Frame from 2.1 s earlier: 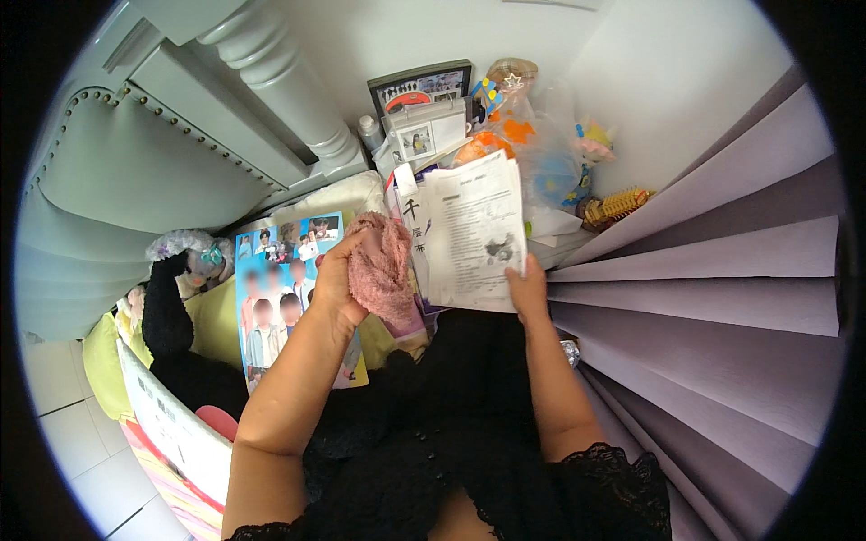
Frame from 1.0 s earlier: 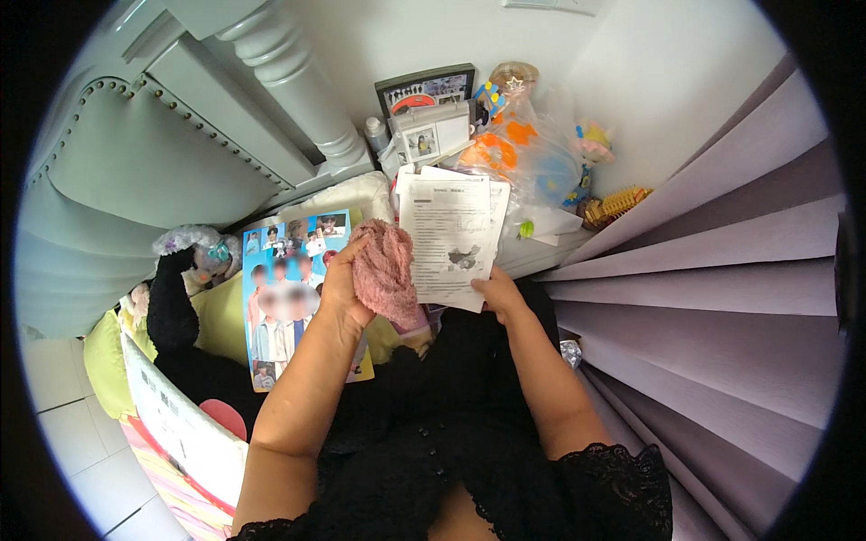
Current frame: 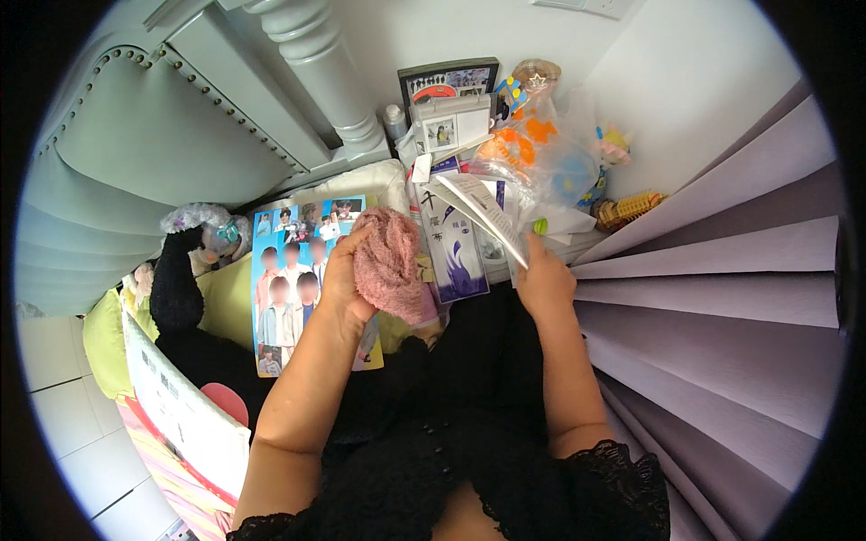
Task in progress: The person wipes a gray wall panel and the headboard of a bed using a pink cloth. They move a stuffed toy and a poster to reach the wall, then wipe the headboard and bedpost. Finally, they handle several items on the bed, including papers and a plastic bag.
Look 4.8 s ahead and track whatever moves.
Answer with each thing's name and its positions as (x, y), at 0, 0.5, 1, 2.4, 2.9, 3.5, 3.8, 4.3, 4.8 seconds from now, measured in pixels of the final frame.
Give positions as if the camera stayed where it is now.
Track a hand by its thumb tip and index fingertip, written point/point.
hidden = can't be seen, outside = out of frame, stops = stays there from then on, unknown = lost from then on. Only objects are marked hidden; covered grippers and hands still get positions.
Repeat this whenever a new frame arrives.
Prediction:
pink cloth: (390, 265) (386, 263) (383, 270) (108, 495) (256, 286) (405, 263) (401, 265) (373, 263) (377, 271)
stack of printed papers: (474, 223) (462, 245) (461, 249) (144, 402) (187, 401) stops
white-rimmed mirror: hidden hidden hidden (480, 225) (480, 225) (484, 219) (503, 212) (495, 194) (500, 205)
purple stick packet: hidden hidden hidden (500, 212) (500, 212) (500, 212) (486, 215) (470, 244) (470, 244)
right hand: (530, 266)/(532, 245) (495, 267)/(491, 259) (486, 267)/(470, 265) (167, 416)/(164, 394) (285, 311)/(273, 288) (488, 244)/(514, 236) (522, 218)/(529, 220) (520, 215)/(527, 215) (523, 222)/(530, 224)

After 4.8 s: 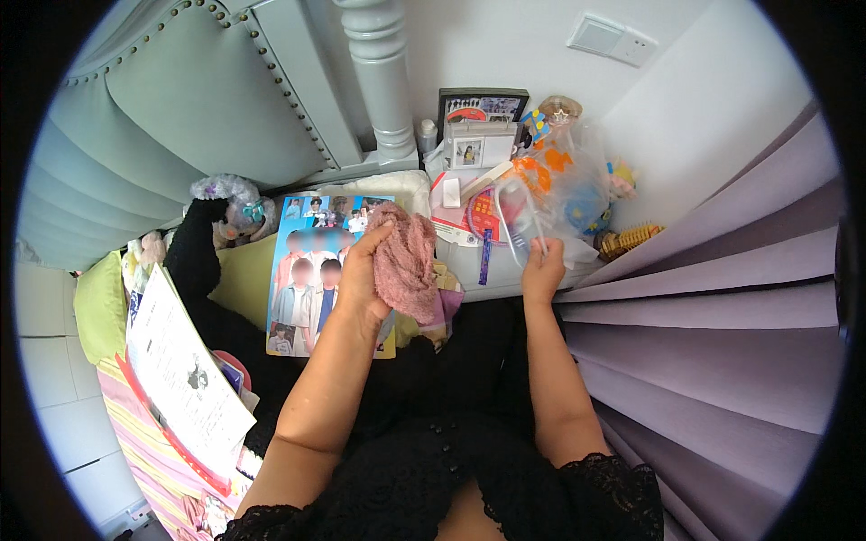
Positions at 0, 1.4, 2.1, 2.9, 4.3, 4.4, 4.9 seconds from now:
pink cloth: (406, 262) (479, 235) (204, 109) (342, 145) (425, 228) (429, 238) (428, 241)
white-rimmed mirror: (520, 220) (422, 202) (275, 233) (270, 229) (287, 282) stops
purple headband: (490, 215) (490, 215) (490, 215) (490, 215) (490, 215) (490, 215) (516, 239)
small white box: (451, 192) (451, 192) (451, 192) (451, 192) (451, 187) (453, 192) (487, 246)
left hand: (388, 222)/(404, 216) (469, 249)/(474, 237) (209, 79)/(219, 50) (353, 115)/(356, 102) (411, 204)/(415, 197) (419, 215)/(423, 210) (419, 218)/(425, 213)
right hand: (535, 242)/(541, 244) (490, 213)/(470, 211) (305, 226)/(303, 221) (263, 269)/(262, 264) (438, 198)/(459, 191) (447, 206)/(463, 198) (486, 262)/(489, 246)

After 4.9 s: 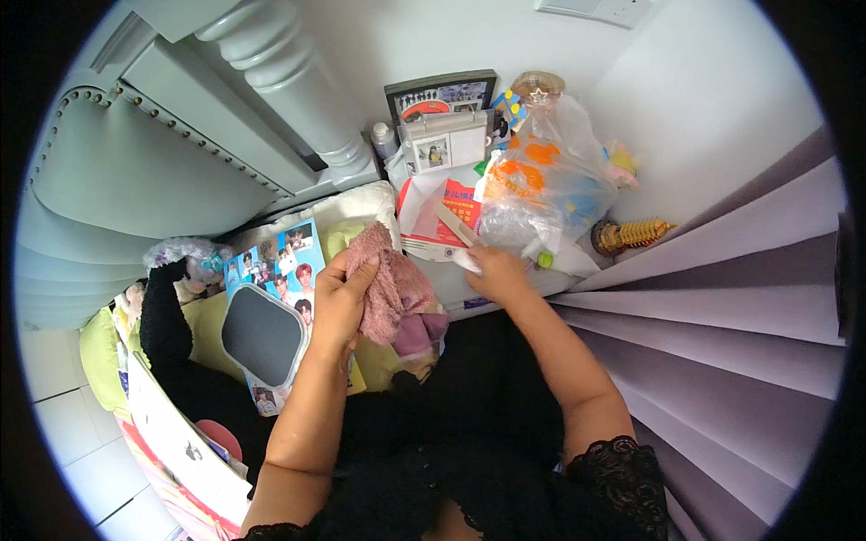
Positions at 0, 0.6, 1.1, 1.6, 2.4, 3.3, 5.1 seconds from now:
pink cloth: (388, 283) (393, 294) (207, 365) outside (387, 362) (123, 486) (407, 348)
purple headband: (501, 248) (495, 254) (192, 298) (160, 489) (188, 475) stops
clear plastic bag with orange print: (544, 183) (544, 183) (544, 183) (544, 183) (533, 195) (69, 373) (109, 324)
translucent plastic sheet: hidden hidden hidden (533, 279) (533, 279) (533, 279) (515, 233)
left hand: (374, 258)/(381, 249) (371, 269)/(378, 255) (157, 355)/(153, 273) (127, 539)/(102, 509) (342, 320)/(368, 289) (112, 483)/(93, 451) (373, 310)/(386, 293)
right hand: (470, 275)/(471, 256) (517, 260)/(516, 254) (202, 232)/(192, 217) (138, 426)/(139, 422) (557, 201)/(564, 203) (218, 354)/(205, 312) (511, 239)/(522, 218)

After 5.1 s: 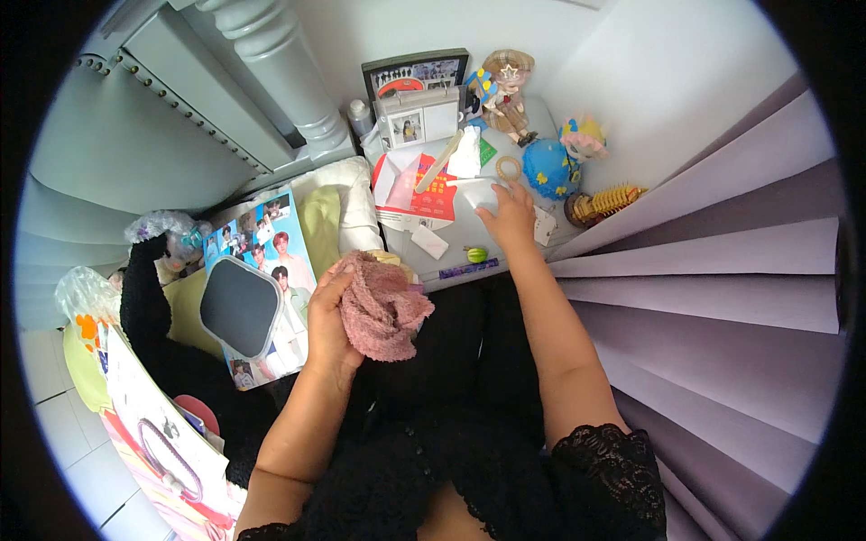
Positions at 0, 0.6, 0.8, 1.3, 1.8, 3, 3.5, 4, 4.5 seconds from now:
pink cloth: (382, 308) (417, 200) (426, 121) (499, 203) (453, 34) (483, 111) (402, 181) (410, 225) (255, 277)
black photo frame: (414, 76) (414, 76) (414, 76) (416, 78) (446, 32) (387, 175) (384, 172) (305, 237) (283, 320)
translucent plastic sheet: (487, 203) (488, 223) stops
left hand: (347, 269)/(360, 255) (365, 183)/(377, 183) (367, 119)/(350, 114) (373, 86)/(359, 72) (383, 42)/(372, 23) (308, 132)/(299, 110) (315, 145)/(299, 118) (212, 197)/(203, 160) (218, 167)/(253, 192)
right hand: (484, 210)/(494, 189) (424, 178)/(418, 168) (440, 110)/(442, 99) (507, 205)/(514, 180) (447, 75)/(463, 16) (491, 138)/(503, 80) (401, 214)/(387, 198) (447, 237)/(424, 200) (302, 288)/(267, 260)

